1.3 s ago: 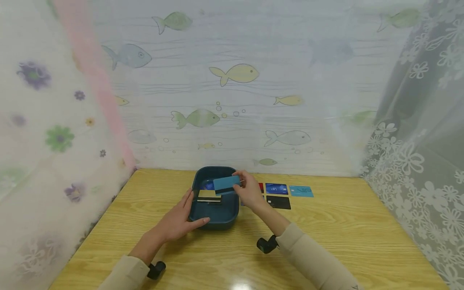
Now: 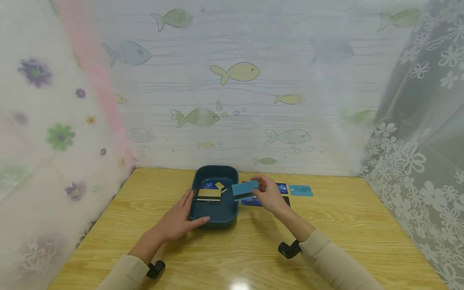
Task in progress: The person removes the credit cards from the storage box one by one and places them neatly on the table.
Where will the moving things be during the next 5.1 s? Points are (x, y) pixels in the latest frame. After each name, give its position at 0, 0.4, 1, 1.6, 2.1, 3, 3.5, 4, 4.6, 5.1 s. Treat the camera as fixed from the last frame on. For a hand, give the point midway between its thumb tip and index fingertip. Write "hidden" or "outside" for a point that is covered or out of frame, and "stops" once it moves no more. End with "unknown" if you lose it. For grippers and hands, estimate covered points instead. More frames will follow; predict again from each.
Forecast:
light blue credit card with black stripe: (246, 190) (249, 190) (258, 191) (273, 194) (285, 196) (298, 199) (302, 200) stops
right hand: (249, 184) (254, 185) (261, 186) (277, 189) (287, 191) (301, 194) (306, 195) (311, 196) (309, 198) (306, 199)

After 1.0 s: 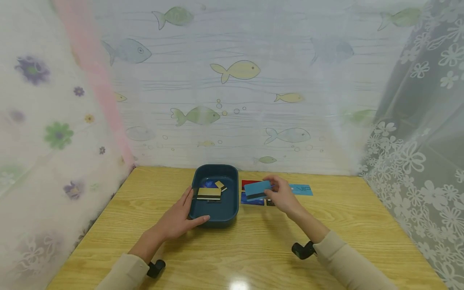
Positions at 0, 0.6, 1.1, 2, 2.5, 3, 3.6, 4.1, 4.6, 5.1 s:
light blue credit card with black stripe: (258, 190) (274, 193) (285, 195) (299, 199) (303, 200) stops
right hand: (262, 185) (277, 188) (288, 190) (302, 193) (306, 194) (311, 195) (309, 197) (307, 198) stops

